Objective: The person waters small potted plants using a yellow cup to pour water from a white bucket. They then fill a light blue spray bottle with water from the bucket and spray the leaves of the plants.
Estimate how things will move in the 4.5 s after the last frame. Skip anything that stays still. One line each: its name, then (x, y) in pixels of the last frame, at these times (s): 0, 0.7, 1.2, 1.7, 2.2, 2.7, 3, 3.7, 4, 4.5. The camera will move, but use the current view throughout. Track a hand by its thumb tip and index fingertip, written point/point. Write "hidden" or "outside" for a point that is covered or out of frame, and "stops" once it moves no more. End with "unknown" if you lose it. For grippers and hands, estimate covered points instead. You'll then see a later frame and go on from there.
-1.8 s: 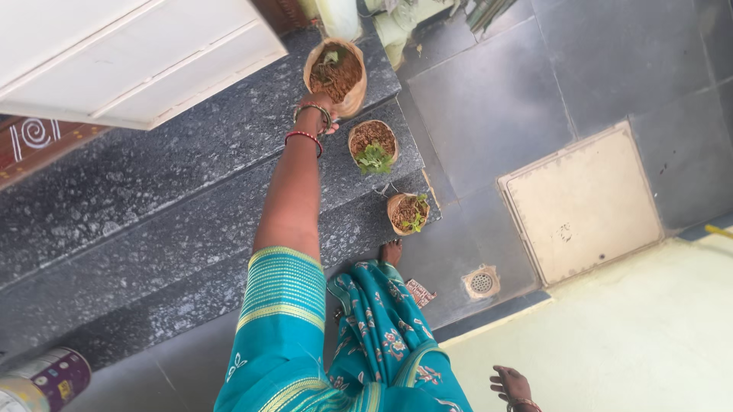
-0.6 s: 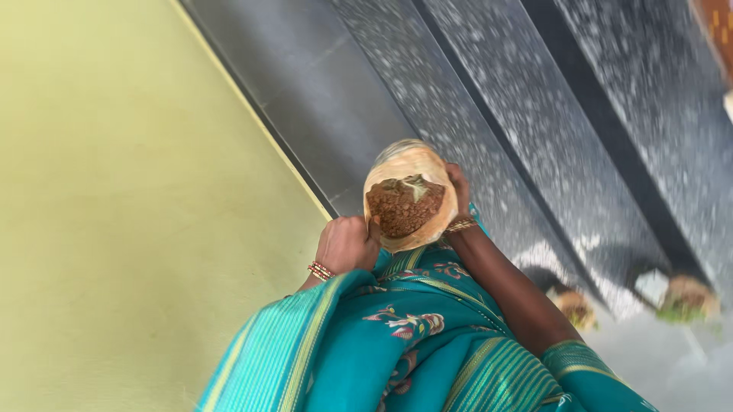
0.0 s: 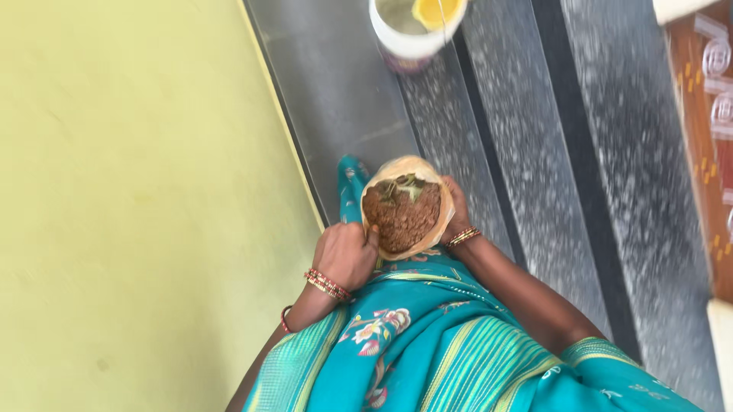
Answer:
small tan plant pot with wilted seedling: (405, 209) (442, 200) (541, 190) (598, 223) (597, 246) (586, 243) (618, 238) (572, 235) stops
yellow plastic cup: (435, 10) (435, 10) (435, 10) (435, 10) (435, 10) (435, 10) (435, 10) outside outside outside
left hand: (377, 225)/(359, 248) (407, 207)/(389, 221) (508, 204)/(491, 213) (554, 229)/(540, 230) (564, 244)/(550, 243) (572, 218)/(562, 216) (566, 218)/(554, 215) (507, 244)/(497, 243) (522, 254)/(514, 253) outside
right hand: (441, 178)/(426, 182) (458, 181)/(437, 173) (528, 189)/(512, 180) (566, 223)/(553, 209) (569, 249)/(562, 236) (539, 264)/(533, 255) (533, 261)/(524, 255) (718, 337)/(703, 317) (712, 363)/(690, 336) outside

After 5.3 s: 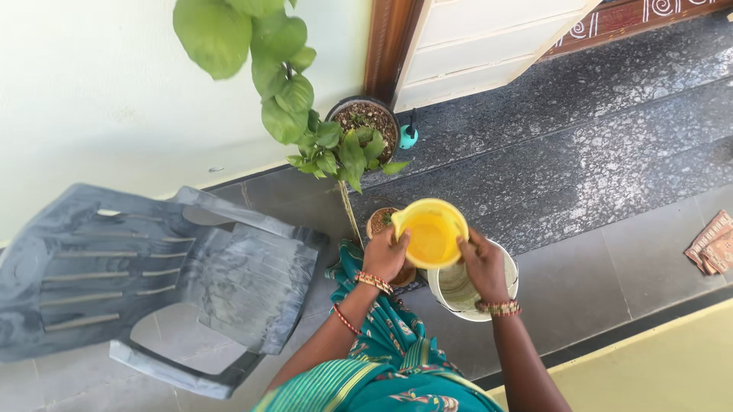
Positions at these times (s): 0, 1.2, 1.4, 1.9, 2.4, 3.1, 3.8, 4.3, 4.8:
yellow plastic cup: (431, 233) (404, 129) (398, 125) (427, 143) (436, 218) (420, 235) (429, 196) (433, 191) (437, 191)
left hand: (407, 233)/(401, 230) (348, 227)/(345, 223) (348, 229)/(345, 225) (346, 232)/(343, 229) (344, 240)/(339, 238) (339, 252)/(326, 230) (346, 293)/(334, 279) (348, 286)/(339, 277) (395, 198)/(389, 191)
right hand: (460, 240)/(462, 226) (423, 138)/(432, 125) (419, 134)/(426, 120) (454, 158)/(457, 149) (453, 240)/(458, 232) (420, 254)/(434, 250) (417, 225)/(429, 220) (420, 222)/(431, 217) (427, 226)/(436, 221)

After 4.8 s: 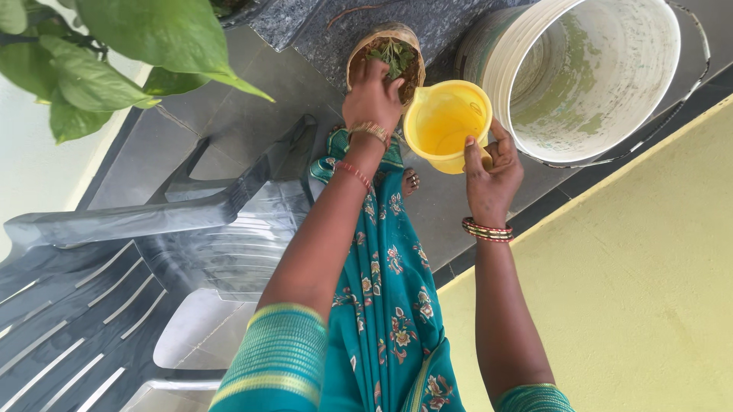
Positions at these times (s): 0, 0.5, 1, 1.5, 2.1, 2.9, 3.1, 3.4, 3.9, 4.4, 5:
yellow plastic cup: (448, 125) (446, 122) (444, 121) (443, 117) (440, 115) (443, 142) (454, 156) (464, 183) (462, 182) (463, 179) (460, 174)
left hand: (400, 80)/(385, 70) (391, 71)/(384, 65) (382, 56)/(375, 50) (377, 60)/(369, 51) (373, 57)/(364, 52) (380, 65)/(378, 47) (382, 57)/(376, 47) (383, 46)/(367, 33) (385, 38)/(362, 27) (382, 42)/(363, 27) (378, 42)/(358, 25)
right hand: (470, 140)/(491, 116) (465, 139)/(485, 116) (461, 138)/(483, 115) (458, 132)/(485, 111) (452, 130)/(482, 107) (464, 158)/(484, 138) (476, 176)/(495, 160) (484, 202)/(499, 189) (474, 193)/(492, 183) (471, 185)/(491, 174) (470, 184)/(488, 173)

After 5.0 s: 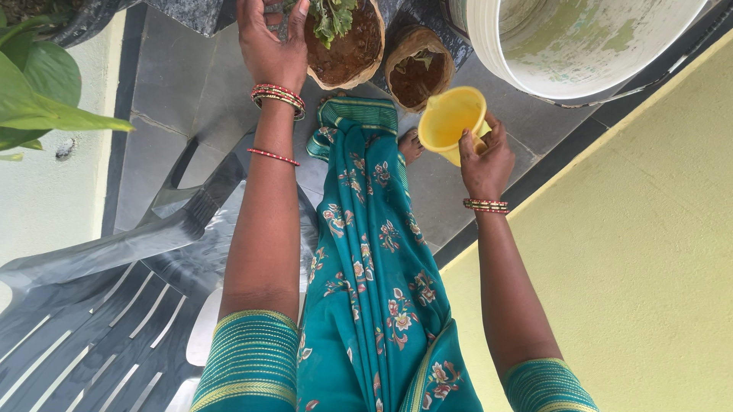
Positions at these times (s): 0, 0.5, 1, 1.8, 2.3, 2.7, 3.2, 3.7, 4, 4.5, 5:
yellow plastic cup: (452, 124) (454, 113) (450, 112) (454, 118) (452, 128) (467, 145) (476, 140) (503, 143) (496, 125) (462, 124) (673, 54)
grey plastic chair: (183, 263) (183, 263) (183, 263) (183, 263) (183, 263) (183, 263) (183, 263) (183, 263) (197, 237) (168, 275) (204, 310)
left hand: (306, 3)/outside (305, 8)/(277, 0) (302, 17)/(276, 7) (298, 76)/(269, 61) (366, 107)/(355, 90) (677, 114)/(648, 35) (624, 125)/(680, 64) (428, 132)/(434, 114) (271, 201)/(272, 151) (267, 218)/(275, 159) (286, 225)/(284, 204)
right hand: (465, 133)/(485, 114) (463, 121)/(486, 104) (460, 122)/(483, 105) (463, 131)/(485, 112) (473, 143)/(487, 128) (484, 166)/(496, 156) (490, 171)/(495, 165) (505, 168)/(527, 153) (475, 153)/(515, 124) (464, 150)/(499, 121) (675, 113)/(728, 89)

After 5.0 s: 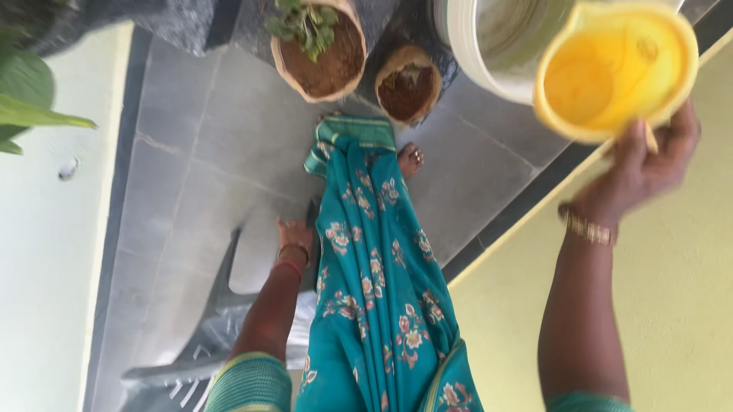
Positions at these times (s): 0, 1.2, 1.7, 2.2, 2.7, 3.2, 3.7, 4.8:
yellow plastic cup: (613, 71) outside stops
grey plastic chair: (229, 332) (239, 281) (253, 237) (256, 278) stops
light blue spray bottle: hidden hidden hidden outside (304, 91) (352, 142) (464, 122) (524, 101)
black spray trigger head with tube: hidden hidden hidden hidden (359, 55) (365, 88) (521, 82) (596, 74)
left hand: (306, 255)/(306, 236) (303, 268)/(297, 262) (301, 276)/(296, 274) (285, 214)/(281, 211) (318, 146)/(236, 88) (385, 160)/(359, 107) (484, 148)/(472, 63) (547, 129)/(537, 49)
right hand: (632, 120)/(670, 96) (531, 1)/outside outside outside (298, 121)/(307, 52) (372, 161)/(394, 95) (532, 118)/(537, 93) (589, 80)/(576, 77)

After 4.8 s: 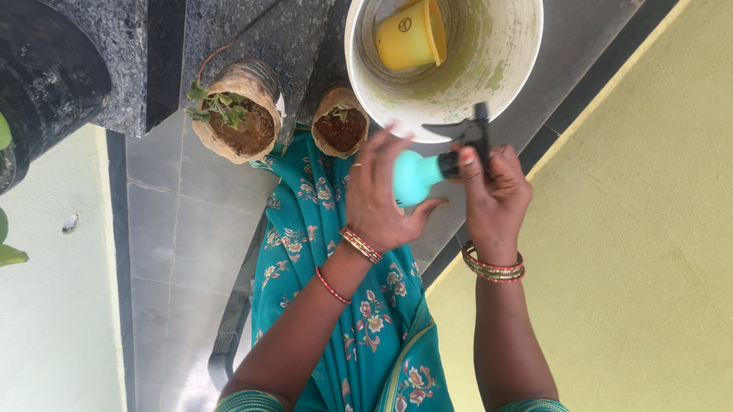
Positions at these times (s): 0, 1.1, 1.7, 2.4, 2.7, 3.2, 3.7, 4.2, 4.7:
light blue spray bottle: (412, 177) (333, 159) (326, 161) (347, 183) (353, 188) (343, 193) (338, 196) (331, 177) (311, 149)
black spray trigger head with tube: (470, 147) (309, 133) (309, 138) (372, 159) (395, 177) (399, 192) (442, 196) (494, 190) (559, 168)
left hand: (437, 197)/(409, 141) (372, 167)/(340, 126) (364, 165)/(323, 148) (370, 195)/(338, 167) (371, 202)/(347, 175) (360, 194)/(331, 177) (347, 216)/(332, 165) (321, 188)/(324, 145) (266, 161)/(307, 120)
right hand: (462, 155)/(457, 148) (399, 205)/(423, 149) (386, 186)/(394, 175) (366, 185)/(384, 151) (376, 184)/(394, 157) (399, 198)/(408, 164) (441, 208)/(452, 178) (506, 207)/(522, 186) (558, 155)/(580, 154)

